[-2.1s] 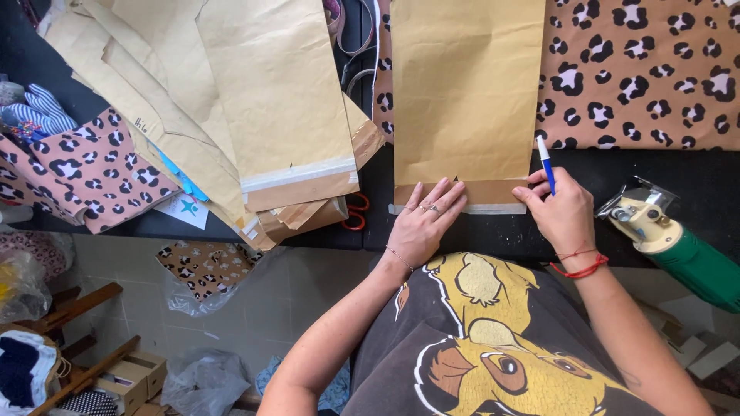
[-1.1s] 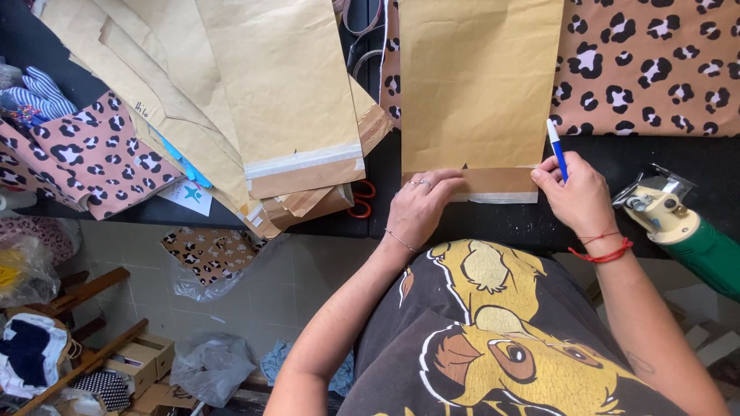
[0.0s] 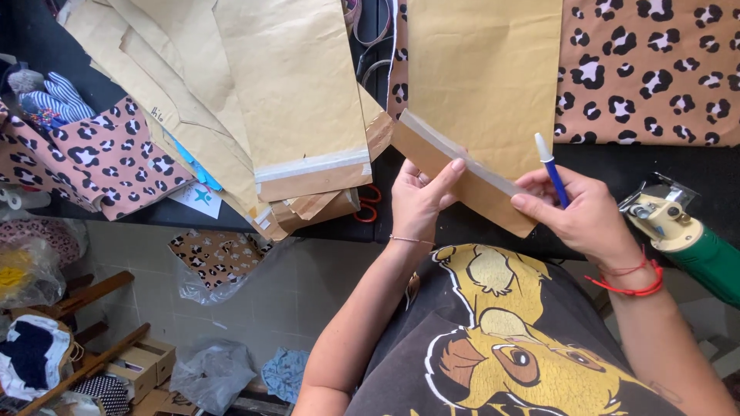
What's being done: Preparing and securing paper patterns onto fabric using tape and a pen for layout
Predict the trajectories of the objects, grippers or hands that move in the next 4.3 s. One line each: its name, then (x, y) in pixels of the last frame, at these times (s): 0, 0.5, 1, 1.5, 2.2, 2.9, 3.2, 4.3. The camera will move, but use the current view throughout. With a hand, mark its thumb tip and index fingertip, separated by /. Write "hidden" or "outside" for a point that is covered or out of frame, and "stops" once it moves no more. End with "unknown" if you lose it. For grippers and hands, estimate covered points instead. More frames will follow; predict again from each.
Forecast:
brown paper strip with white tape edge: (465, 176) (481, 209) (482, 201) (477, 193) (476, 192) (474, 195) (482, 194) (482, 194)
blue pen with white cap: (552, 170) (561, 171) (550, 166) (549, 159) (554, 158) (555, 156) (539, 163) (601, 149)
left hand: (458, 165)/(440, 157) (438, 210)/(424, 202) (439, 197)/(419, 201) (433, 186)/(412, 171) (477, 207)/(487, 178) (458, 234)/(460, 197) (349, 197)/(352, 155) (374, 146)/(372, 148)
right hand: (517, 202)/(518, 191) (534, 199)/(544, 190) (539, 187)/(550, 183) (533, 177)/(547, 177) (540, 173)/(551, 176) (534, 177)/(549, 182) (534, 183)/(538, 183) (585, 190)/(587, 161)

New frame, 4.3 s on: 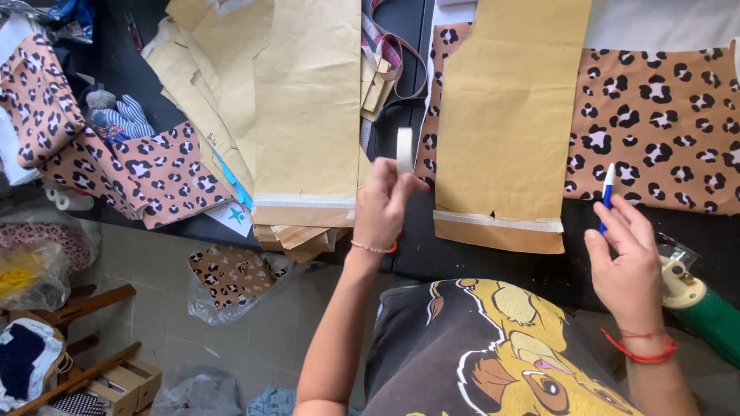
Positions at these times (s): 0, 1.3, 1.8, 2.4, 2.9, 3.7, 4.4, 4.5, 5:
roll of masking tape: (405, 151) (491, 225) (490, 246) (462, 225) (451, 228) (327, 175) stops
small piece of masking tape: hidden hidden hidden hidden (501, 227) (572, 205) (556, 175) (552, 173) (551, 172)
left hand: (410, 176)/(409, 178) (458, 218)/(477, 213) (510, 274)/(483, 278) (501, 237)/(503, 225) (473, 229)/(470, 232) (475, 214)/(490, 214) (484, 219)/(488, 199) (484, 220)/(481, 195) (478, 212)/(470, 210)
right hand: (593, 232)/(595, 206) (535, 220)/(535, 206) (528, 230)/(512, 226) (545, 212)/(539, 222) (524, 217)/(524, 228) (567, 225)/(583, 207) (524, 220)/(559, 176) (523, 221)/(557, 175) (526, 211)/(555, 172)

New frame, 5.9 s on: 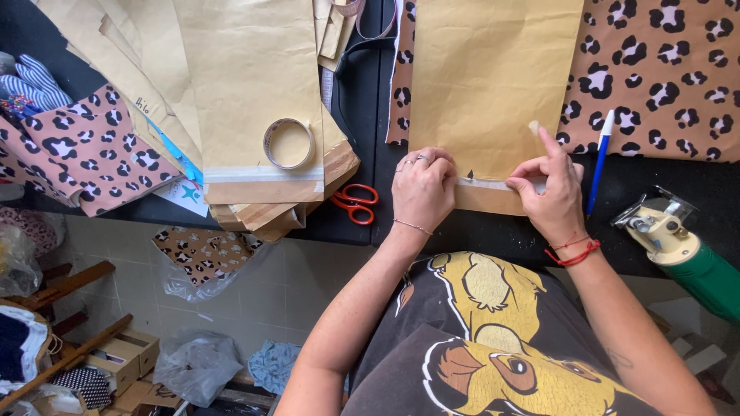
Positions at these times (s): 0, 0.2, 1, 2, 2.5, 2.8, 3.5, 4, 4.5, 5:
brown paper strip with white tape edge: (480, 196) (480, 196) (476, 197) (484, 200) (465, 197) stops
roll of masking tape: (289, 144) (289, 144) (289, 144) (289, 144) (289, 144) (289, 144) (289, 144) (286, 146) (419, 162) (397, 169)
small piece of masking tape: (534, 126) (527, 126) (519, 129) (490, 186) (494, 176) (488, 189) (490, 188) (489, 190) (488, 196) (486, 205)
left hand: (452, 176)/(449, 177) (451, 172)/(450, 174) (446, 210)/(465, 189) (464, 209)/(476, 179) (463, 211)/(485, 188) (460, 211)/(485, 195) (462, 216)/(484, 204) (323, 175)/(307, 155) (424, 204)/(419, 196) (419, 183)/(418, 177)
right hand: (503, 180)/(539, 127) (497, 177)/(533, 126) (497, 176)/(521, 132) (491, 186)/(495, 175) (494, 194)/(497, 167) (490, 180)/(506, 160) (490, 169)/(509, 161) (488, 203)/(498, 172) (424, 182)/(421, 158) (450, 160)/(458, 167)

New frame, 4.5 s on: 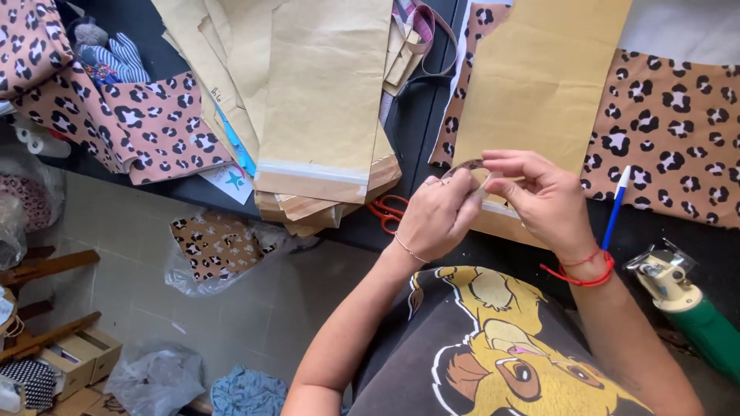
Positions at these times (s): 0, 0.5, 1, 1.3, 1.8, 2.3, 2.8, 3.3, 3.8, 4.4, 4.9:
tan paper pattern with diamond notch: (541, 95) (541, 95) (541, 95) (541, 95) (541, 95) (541, 95) (541, 95) (541, 95) (529, 112) (552, 96) (579, 84)
roll of masking tape: (468, 176) (448, 178) (339, 158) (344, 147) stops
small piece of masking tape: (525, 215) (527, 217) (527, 217) (527, 217) (527, 217) (527, 217) (527, 217) (527, 217) (527, 217) (534, 211) (545, 217)
small piece of masking tape: hidden (496, 182) (556, 188) (477, 189) (459, 191) (448, 187) (448, 193) (443, 190) (451, 197) (457, 193) (464, 186)
left hand: (484, 199)/(477, 194) (478, 184)/(478, 178) (367, 142)/(370, 143) (369, 162)/(367, 128) (452, 221)/(464, 207) (444, 213)/(455, 207) (438, 209)/(450, 202) (442, 219)/(456, 203) (449, 206)/(446, 213) (445, 197)/(445, 190) (455, 183)/(453, 182)
right hand: (489, 179)/(488, 159) (509, 167)/(515, 174) (565, 168)/(564, 187) (490, 190)/(489, 186) (466, 194)/(467, 179) (452, 193)/(457, 189) (461, 195)/(466, 190) (465, 192)/(467, 188) (553, 191)/(571, 181) (552, 198)/(557, 193) (562, 201)/(566, 200)

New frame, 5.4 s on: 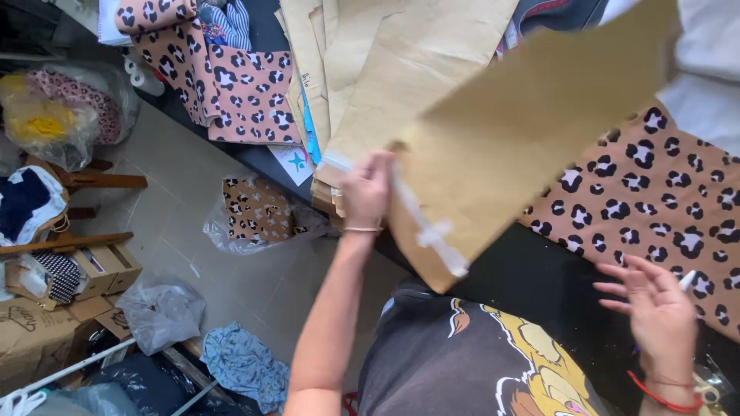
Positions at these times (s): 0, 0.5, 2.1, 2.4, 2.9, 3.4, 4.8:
tan paper pattern with diamond notch: (526, 139) (315, 77) (339, 52) stops
brown paper strip with white tape edge: (416, 237) (328, 193) (321, 178) stops
tan paper pattern with taped hem and writing: (416, 64) (416, 64) (459, 72) (596, 44) (721, 247) (659, 257) (633, 269)
blue pen with white cap: (687, 281) (687, 281) outside outside hidden hidden outside
large leopard print fabric with white backing: (647, 191) (647, 191) (647, 191) (647, 191) (647, 191) (647, 191) outside
small piece of masking tape: (434, 233) (324, 179) (325, 168) stops
left hand: (381, 162)/(388, 161) (287, 151)/(278, 131) (416, 103)/(392, 24) (592, 188)/(557, 124) (551, 187)/(568, 189) (503, 96)/(514, 73) (537, 176)/(532, 172)
right hand: (630, 272)/(627, 262) (682, 292)/(700, 306) (634, 290)/(626, 275) (653, 308)/(632, 254) unknown

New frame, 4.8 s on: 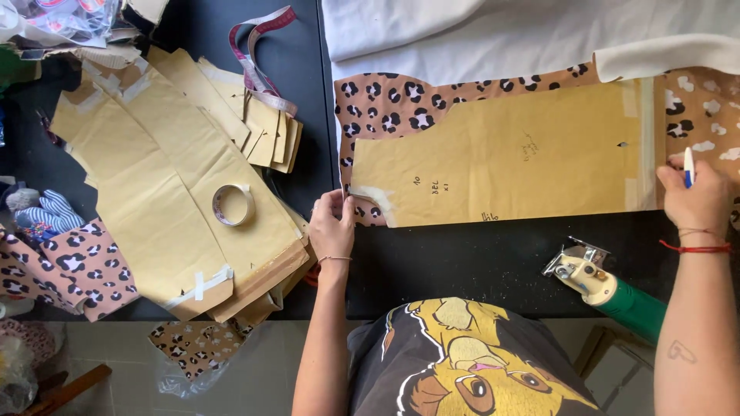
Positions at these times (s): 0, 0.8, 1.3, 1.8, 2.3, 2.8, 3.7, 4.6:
tan paper pattern with taped hem and writing: (509, 156) (509, 156) (509, 156) (509, 156) (509, 156) (509, 174) (506, 174) (519, 164)
blue pen with white cap: (688, 169) outside (716, 209) (678, 94) (680, 142) (683, 186) hidden (668, 192)
large leopard print fabric with white backing: (532, 81) (592, 92) (556, 122) (550, 105) (525, 98) (565, 95) stops
left hand: (349, 199)/(346, 196) (342, 192)/(344, 192) (345, 225)/(343, 223) (352, 145)/(354, 130) (346, 106)/(339, 103) (478, 247)/(489, 199) (455, 233)/(439, 190) (464, 224)/(470, 185)
right hand: (664, 170)/(673, 163) (727, 187)/outside (695, 216)/(703, 224) (690, 114)/(674, 81) (690, 86)/(691, 82) (669, 187)/(660, 200) (638, 196)/(651, 190) (642, 192)/(663, 188)

